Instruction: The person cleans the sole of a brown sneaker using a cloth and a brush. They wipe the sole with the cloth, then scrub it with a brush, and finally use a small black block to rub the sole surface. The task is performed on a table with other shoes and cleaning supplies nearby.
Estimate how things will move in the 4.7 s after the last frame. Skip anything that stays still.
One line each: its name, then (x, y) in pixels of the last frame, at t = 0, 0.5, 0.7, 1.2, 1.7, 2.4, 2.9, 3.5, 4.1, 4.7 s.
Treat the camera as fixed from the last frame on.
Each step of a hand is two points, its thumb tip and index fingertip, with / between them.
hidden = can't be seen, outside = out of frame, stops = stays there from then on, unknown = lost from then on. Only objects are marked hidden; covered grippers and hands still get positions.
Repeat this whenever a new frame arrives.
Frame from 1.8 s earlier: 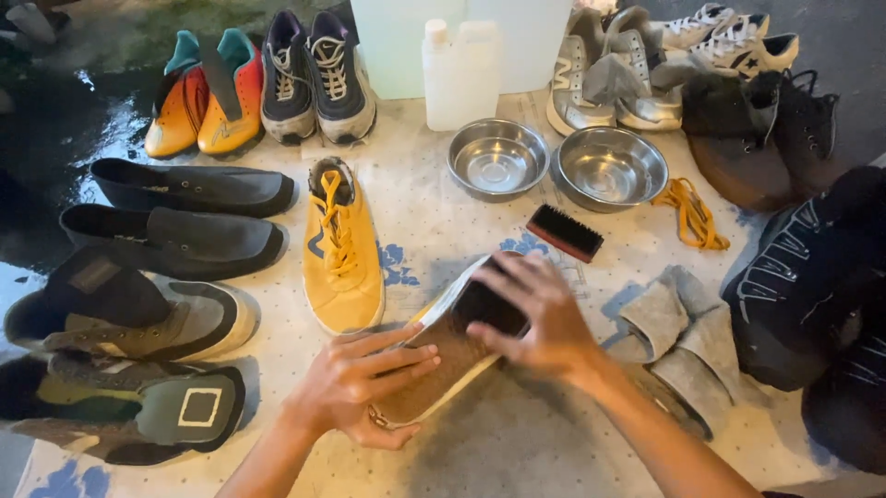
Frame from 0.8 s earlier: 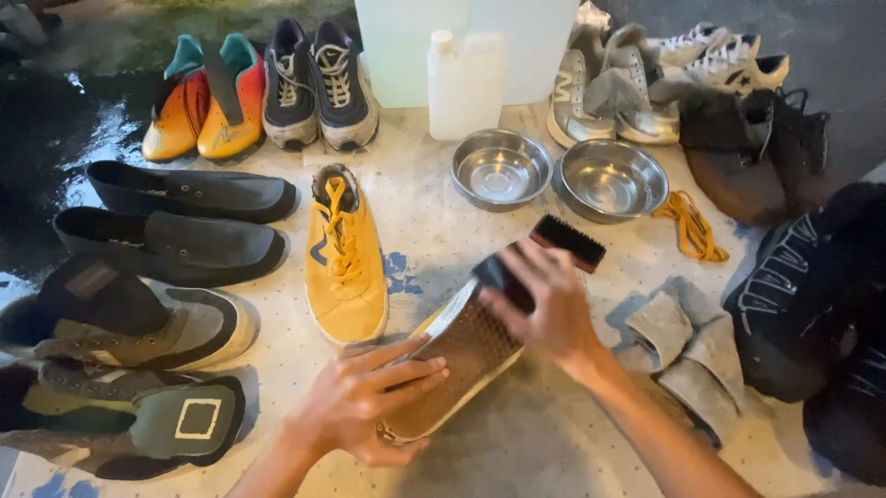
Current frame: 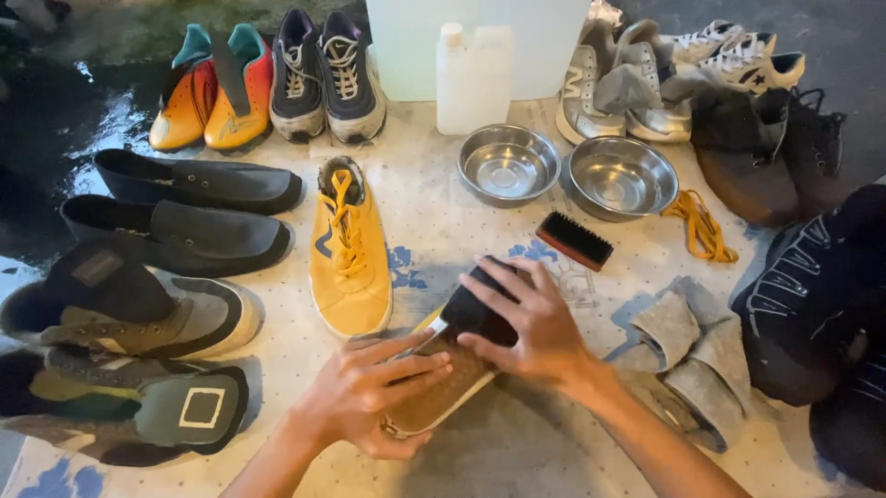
black block brush: (482, 311) (505, 280) (496, 301) (526, 280) (524, 284) (519, 293) (506, 320) (552, 279) (518, 316) (516, 323)
right hand: (461, 339)/(465, 278) (483, 296)/(497, 247) (476, 324)/(479, 267) (501, 297)/(514, 245) (501, 298)/(519, 250) (494, 315)/(506, 257) (490, 354)/(494, 288) (527, 294)/(544, 245) (509, 346)/(507, 286) (505, 364)/(505, 296)

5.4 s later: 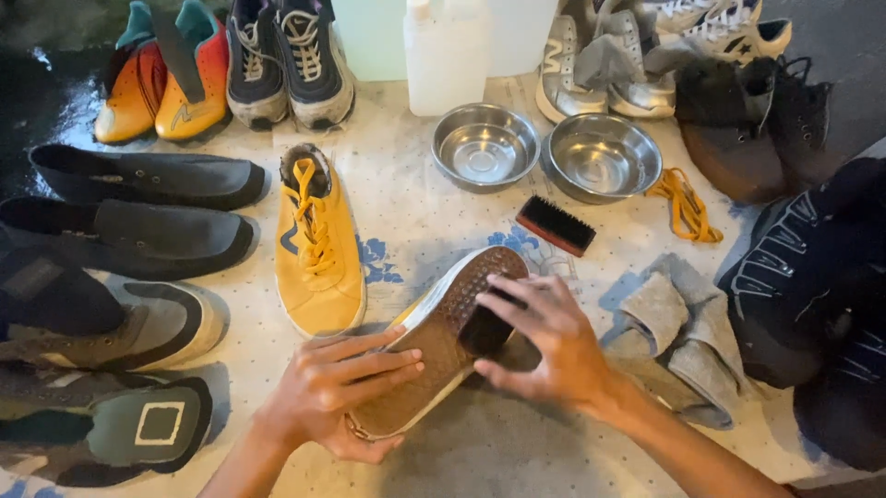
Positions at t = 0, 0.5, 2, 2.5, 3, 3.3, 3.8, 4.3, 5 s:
black block brush: (491, 321) (519, 305) (511, 310) (513, 311) (529, 294) (533, 296) (523, 311) (532, 302) (536, 306)
right hand: (479, 368)/(481, 299) (501, 337)/(512, 275) (508, 358)/(496, 291) (510, 359)/(496, 295) (517, 333)/(516, 271) (515, 333)/(519, 271) (509, 354)/(508, 285) (515, 341)/(522, 276) (532, 343)/(523, 283)

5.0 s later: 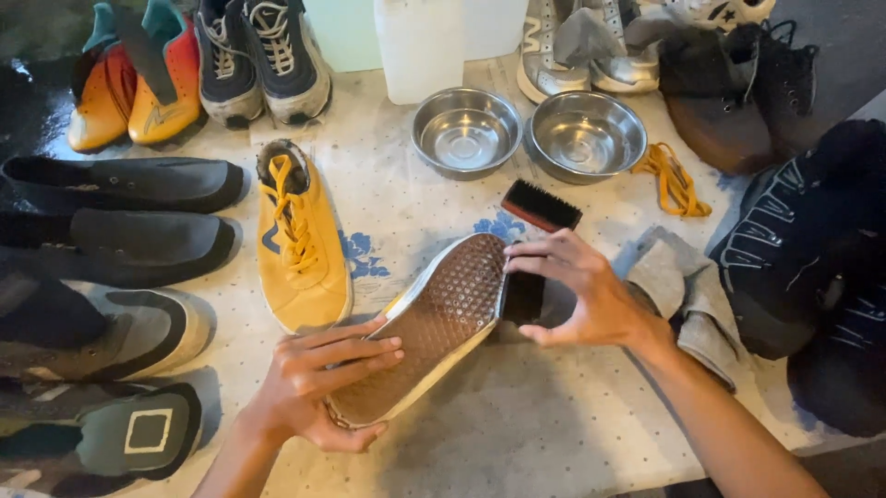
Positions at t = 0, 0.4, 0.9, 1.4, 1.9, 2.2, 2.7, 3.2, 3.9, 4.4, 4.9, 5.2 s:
black block brush: (522, 292) (519, 280) (509, 274) (508, 261) (485, 257) (479, 259) (458, 278) (483, 241) (486, 243) (491, 235) (487, 244) (483, 247)
left hand: (386, 416)/(399, 359) (387, 416)/(400, 360) (392, 424)/(403, 365) (396, 423)/(407, 369) stops
right hand: (520, 329)/(507, 269) (516, 315)/(504, 257) (495, 308)/(496, 248) (485, 287)/(493, 229) (465, 278)/(479, 227) (455, 278)/(473, 226) (437, 308)/(444, 248) (462, 262)/(480, 214) (464, 260)/(480, 209) (474, 250)/(489, 209) (475, 264)/(475, 216) (468, 262)/(480, 217)

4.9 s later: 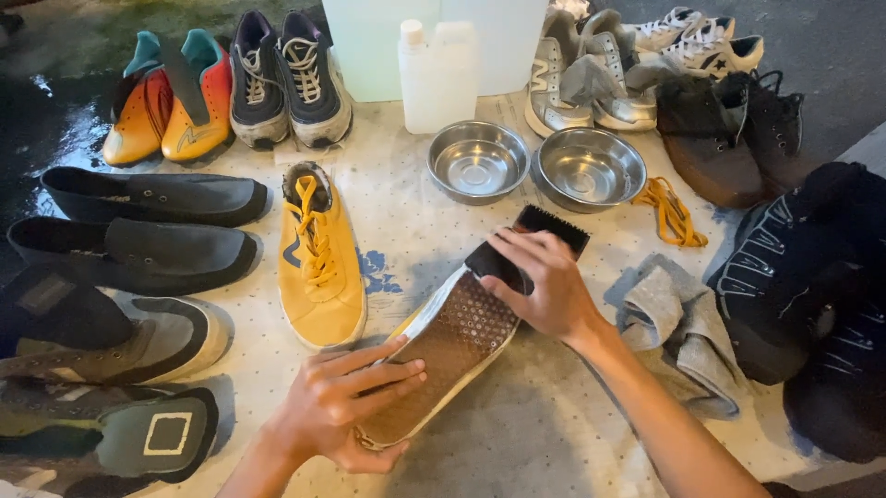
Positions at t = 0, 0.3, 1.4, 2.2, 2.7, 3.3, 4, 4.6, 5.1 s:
yellow sneaker with brown sole: (438, 354) (435, 354) (440, 341) (441, 324) (439, 312) (448, 282) (445, 294) stops
black block brush: (497, 266) (492, 268) (511, 269) (561, 253) (558, 256) (563, 283) (559, 350) (545, 351) (556, 337)
left hand: (408, 435)/(422, 382) (409, 433)/(423, 382) (443, 411)/(410, 361) (411, 360)/(416, 284) (376, 341)/(428, 278) (400, 270)/(456, 245) (439, 259)/(451, 250) stops
right hand: (486, 283)/(486, 239) (478, 281)/(490, 240) (499, 294)/(504, 242) (563, 289)/(547, 231) (564, 289)/(545, 239) (591, 311)/(540, 259) (537, 387)/(546, 337) (523, 389)/(527, 340) (532, 369)/(545, 320)

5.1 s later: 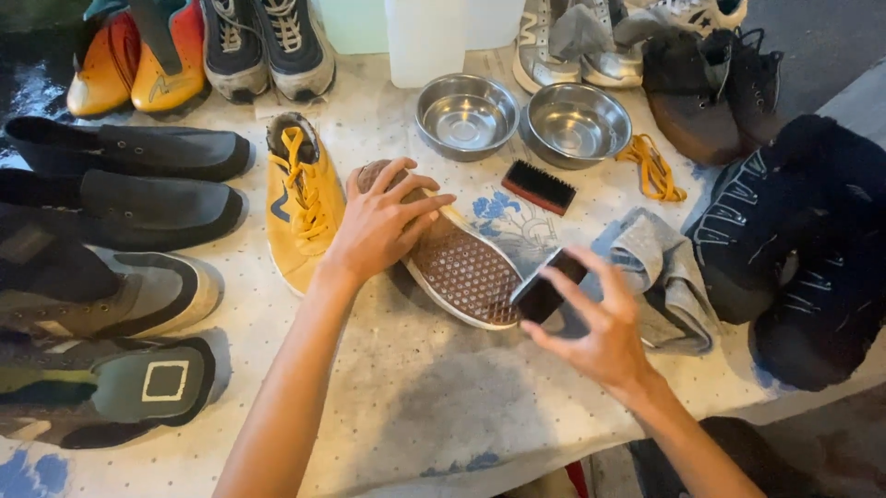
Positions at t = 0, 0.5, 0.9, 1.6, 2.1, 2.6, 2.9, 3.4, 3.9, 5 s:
black block brush: (548, 286) (553, 285) (527, 311) (548, 288) (529, 307) (531, 312) (534, 307) (523, 314) (540, 286) (526, 282)
right hand: (524, 318)/(538, 270) (527, 321)/(548, 265) (509, 352)/(521, 291) (529, 316)/(547, 269) (505, 347)/(523, 286) (512, 352)/(520, 301) (513, 348)/(519, 294) (505, 354)/(511, 298) (520, 315)/(533, 269) (525, 328)/(504, 284)

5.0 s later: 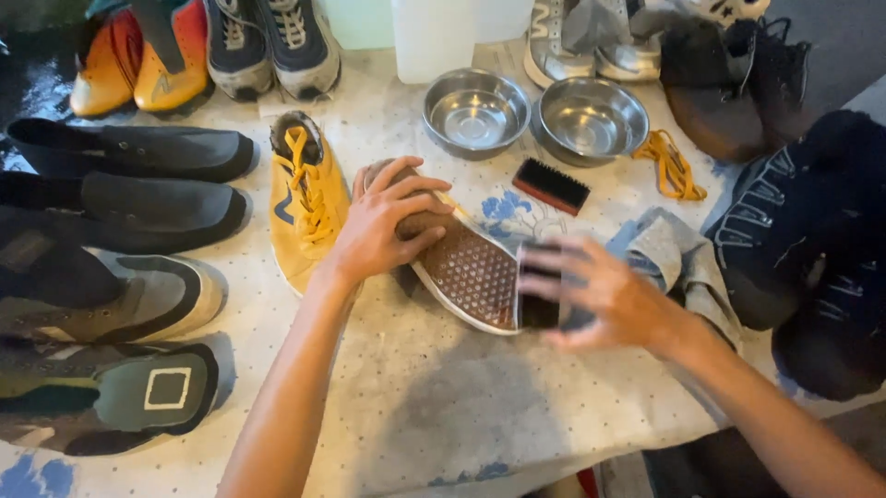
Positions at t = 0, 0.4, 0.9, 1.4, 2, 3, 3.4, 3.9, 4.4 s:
black block brush: (539, 286) (545, 262) (530, 307) (524, 303) (521, 287) (475, 283) (476, 297) (472, 282) (470, 278)
right hand: (537, 334)/(515, 289) (536, 309)/(524, 264) (528, 352)/(506, 315) (514, 350)/(497, 304) (498, 336)/(494, 284) (464, 323)/(457, 269) (493, 342)/(446, 303) (473, 327)/(437, 285) (452, 318)/(448, 260)

